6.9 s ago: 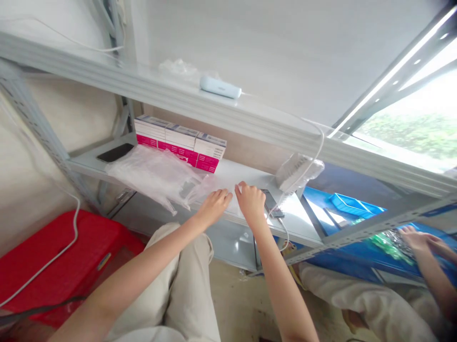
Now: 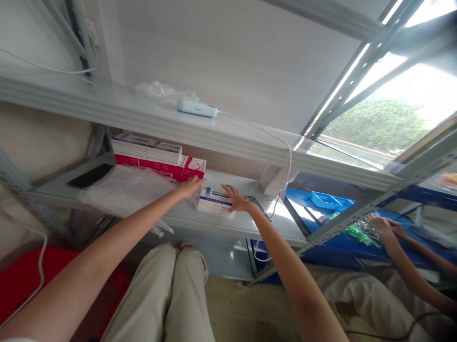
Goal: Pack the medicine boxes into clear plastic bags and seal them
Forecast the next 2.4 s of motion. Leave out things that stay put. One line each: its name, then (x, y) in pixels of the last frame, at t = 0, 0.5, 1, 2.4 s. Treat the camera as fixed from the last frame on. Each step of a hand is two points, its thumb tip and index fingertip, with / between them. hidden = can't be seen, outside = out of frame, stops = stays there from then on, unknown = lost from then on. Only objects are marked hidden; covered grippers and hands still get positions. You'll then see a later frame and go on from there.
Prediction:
stack of white and blue medicine boxes: (215, 200) (218, 204) (218, 204) (221, 208)
left hand: (192, 193)/(205, 180) (196, 188)/(191, 191) (209, 169)/(209, 171) (220, 195)/(217, 197)

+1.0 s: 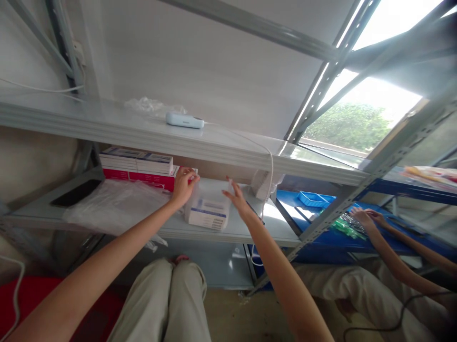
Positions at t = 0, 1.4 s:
left hand: (201, 178)/(200, 180) (213, 202)/(210, 204)
right hand: (222, 192)/(223, 180) (217, 200)/(214, 207)

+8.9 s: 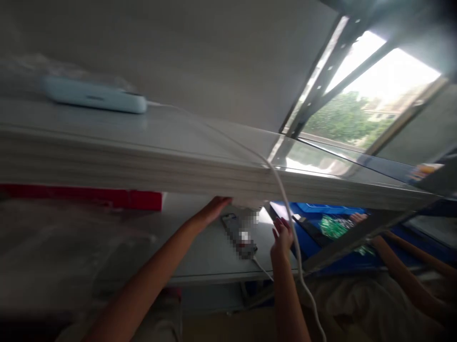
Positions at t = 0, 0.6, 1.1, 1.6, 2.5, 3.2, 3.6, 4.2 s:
clear plastic bag: (246, 206) (235, 193) stops
stack of white and blue medicine boxes: (246, 207) (237, 196) stops
clear plastic bag: hidden outside outside (43, 285) (125, 289) (133, 303) (142, 298) (125, 307)
left hand: (225, 201)/(229, 192) outside unknown
right hand: (278, 227)/(276, 221) (114, 321)/(102, 314) (89, 244)/(80, 248) (147, 234)/(140, 231) (173, 256)/(165, 249) (170, 264)/(171, 260) (167, 273)/(177, 265) (161, 272)/(167, 262)

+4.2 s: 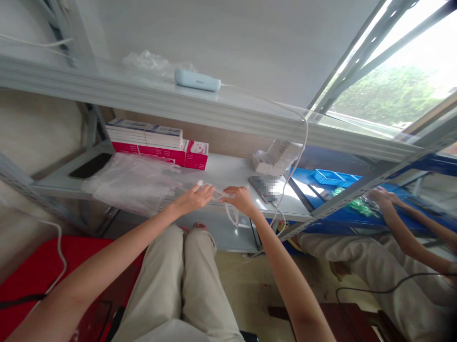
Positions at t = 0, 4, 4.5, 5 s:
clear plastic bag: (218, 196) (206, 183) (208, 187) (206, 183)
left hand: (205, 197)/(216, 196) (198, 194)/(203, 173) (204, 191)/(204, 181) (152, 189)/(155, 174)
right hand: (221, 197)/(222, 194) (215, 185)/(207, 178) (224, 192)/(218, 179) (223, 191)/(217, 178)

